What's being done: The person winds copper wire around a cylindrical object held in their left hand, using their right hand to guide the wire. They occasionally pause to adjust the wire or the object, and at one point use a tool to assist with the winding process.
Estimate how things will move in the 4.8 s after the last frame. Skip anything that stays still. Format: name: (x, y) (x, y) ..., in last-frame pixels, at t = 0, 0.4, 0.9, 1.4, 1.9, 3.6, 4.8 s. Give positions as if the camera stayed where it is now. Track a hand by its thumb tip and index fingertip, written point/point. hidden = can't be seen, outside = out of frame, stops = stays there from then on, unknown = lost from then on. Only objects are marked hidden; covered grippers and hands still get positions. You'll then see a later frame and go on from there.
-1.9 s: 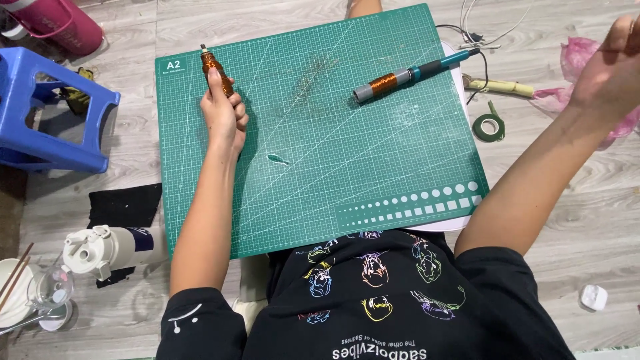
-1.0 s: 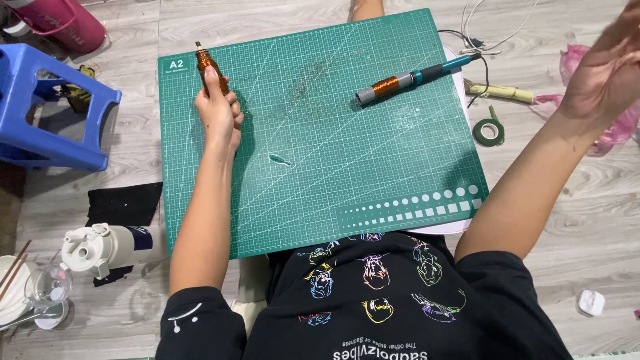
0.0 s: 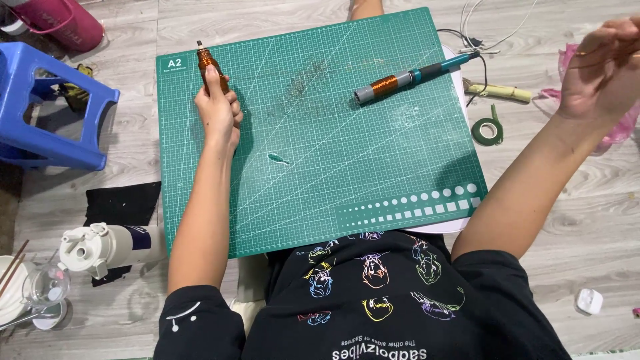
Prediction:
right hand: outside outside outside/(636, 21) outside/(628, 68) outside/(621, 54) outside/(638, 31) (639, 50)/outside

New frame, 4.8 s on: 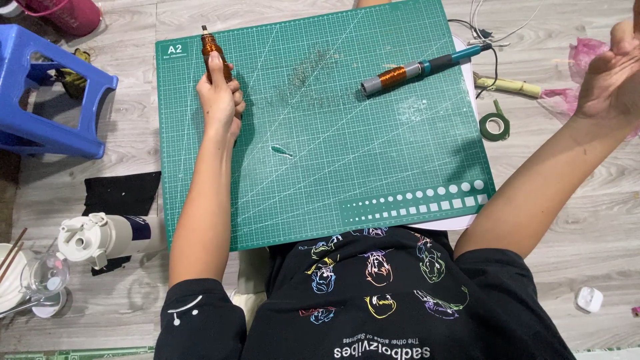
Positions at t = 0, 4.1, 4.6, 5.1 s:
copper-wire-wound spool with dark tip: (215, 56) (217, 55) (187, 49) (116, 49)
loose tangle of thin copper wire: (310, 70) hidden hidden (345, 101)
left hand: (212, 52)/(232, 67) (215, 52)/(234, 68) (183, 44)/(204, 60) (98, 51)/(132, 53)

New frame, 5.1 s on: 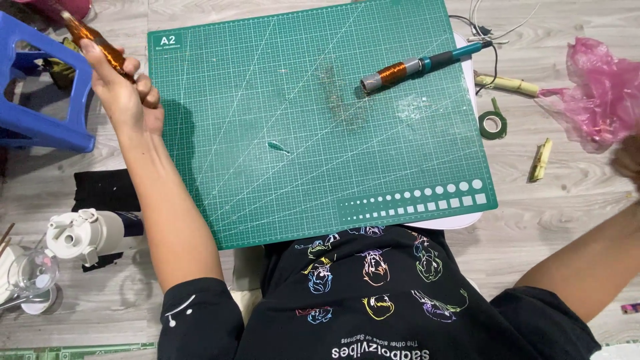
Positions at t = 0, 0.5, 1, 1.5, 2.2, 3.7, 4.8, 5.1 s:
copper-wire-wound spool with dark tip: (100, 48) (230, 66) (345, 105) (348, 153) (340, 124) (324, 121) (346, 155) (338, 120)
loose tangle of thin copper wire: (338, 98) (326, 102) (325, 82) (322, 93) (325, 86) (323, 85) (315, 91) (319, 85)
left hand: (81, 50)/(117, 52) (241, 79)/(251, 66) (361, 117)/(348, 107) (346, 166)/(335, 157) (335, 139)/(331, 140) (325, 133)/(315, 140) (351, 167)/(340, 161) (342, 141)/(330, 140)
right hand: (612, 130)/(629, 154) (549, 129)/(547, 128) (359, 149)/(355, 135) (358, 128)/(358, 138) (364, 152)/(353, 160) (356, 142)/(347, 146) (354, 131)/(359, 135) (358, 130)/(356, 132)

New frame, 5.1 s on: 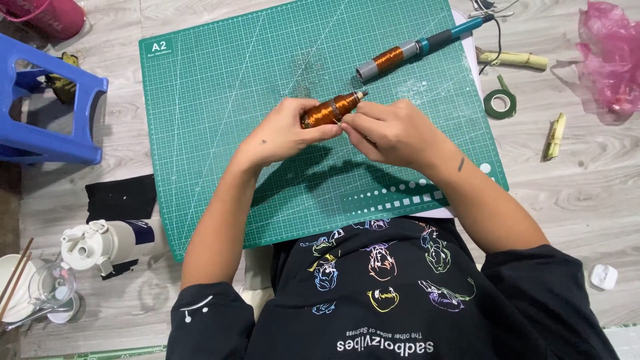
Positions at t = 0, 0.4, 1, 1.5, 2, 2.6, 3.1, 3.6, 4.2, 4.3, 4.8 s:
copper-wire-wound spool with dark tip: (330, 111) (310, 99) (322, 137) (305, 130) (307, 129) (338, 159) (326, 106) (325, 120) (328, 121) (328, 117) (325, 97)
loose tangle of thin copper wire: (305, 76) (307, 71) (308, 83) (314, 73) (312, 74) (310, 75) (311, 69) (313, 71) (310, 73) (311, 72) (311, 62)
left hand: (335, 133)/(324, 132) (319, 112)/(302, 131) (320, 156)/(313, 156) (310, 143)/(304, 149) (313, 143)/(309, 152) (337, 168)/(328, 165) (334, 121)/(330, 125) (331, 131)/(318, 144) (348, 134)/(338, 145) (344, 129)/(335, 137) (326, 104)/(321, 123)
right hand: (349, 120)/(348, 122) (343, 121)/(351, 131) (356, 130)/(348, 88) (361, 98)/(342, 109) (342, 150)/(333, 155) (334, 127)/(338, 131) (338, 115)/(343, 120) (346, 122)/(342, 125) (340, 120)/(343, 117) (342, 118)/(342, 114) (347, 115)/(340, 115)

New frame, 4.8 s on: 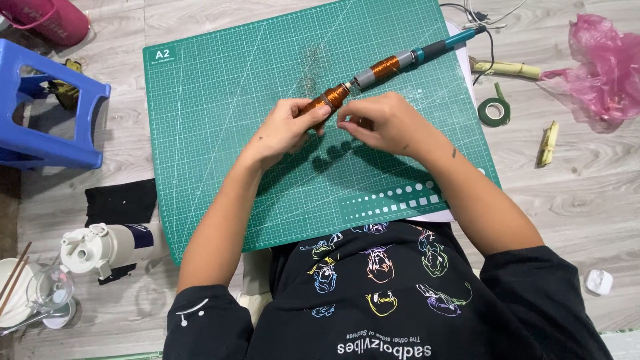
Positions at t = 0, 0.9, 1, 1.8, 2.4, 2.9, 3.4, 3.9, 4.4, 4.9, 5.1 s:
copper-wire-wound spool with dark tip: (325, 103) (342, 162) (342, 158) (332, 107) (342, 104) (347, 92) (345, 95) (341, 99) (339, 103) (343, 94) (343, 96)
left hand: (326, 111)/(321, 129) (339, 166)/(338, 152) (340, 162)/(340, 157) (313, 91)/(342, 93) (307, 84)/(339, 87) (341, 123)/(338, 67) (335, 104)/(338, 71) (342, 111)/(346, 79) (350, 126)/(347, 73) (352, 124)/(350, 82) (350, 124)/(348, 80)
right hand: (347, 121)/(340, 121) (347, 128)/(345, 127) (346, 128)/(344, 125) (346, 112)/(326, 92) (346, 109)/(342, 80) (345, 118)/(340, 92) (343, 122)/(341, 109) (338, 124)/(336, 99) (341, 127)/(335, 110) (340, 115)/(351, 129) (339, 115)/(348, 128)

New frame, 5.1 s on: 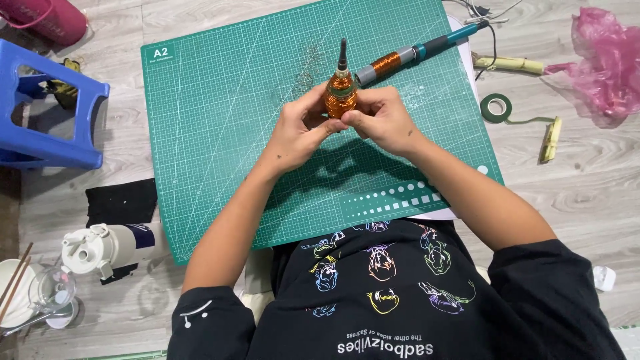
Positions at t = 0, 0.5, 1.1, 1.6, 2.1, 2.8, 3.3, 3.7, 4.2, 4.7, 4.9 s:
copper-wire-wound spool with dark tip: (341, 94) (340, 95) (333, 119) (319, 91) (303, 81) (288, 72) (296, 72) (303, 75) (316, 79) (313, 79) (309, 77)
loose tangle of thin copper wire: (308, 68) (308, 68) (308, 68) (308, 68) (308, 68) (306, 64) (310, 49) (317, 52) (318, 32) (314, 31) (311, 34)
left hand: (348, 123)/(346, 77) (345, 122)/(342, 75) (334, 129)/(335, 119) (327, 109)/(326, 95) (314, 86)/(317, 79) (297, 73)/(301, 82) (303, 74)/(308, 88) (306, 76)/(319, 75) (323, 80)/(330, 91) (323, 85)/(328, 85) (317, 83)/(323, 80)
right hand: (338, 113)/(346, 126) (338, 115)/(336, 112) (338, 123)/(328, 103) (335, 111)/(324, 96) (338, 109)/(333, 84) (336, 103)/(335, 104) (339, 107)/(336, 107) (335, 114)/(337, 116) (335, 123)/(335, 98) stops

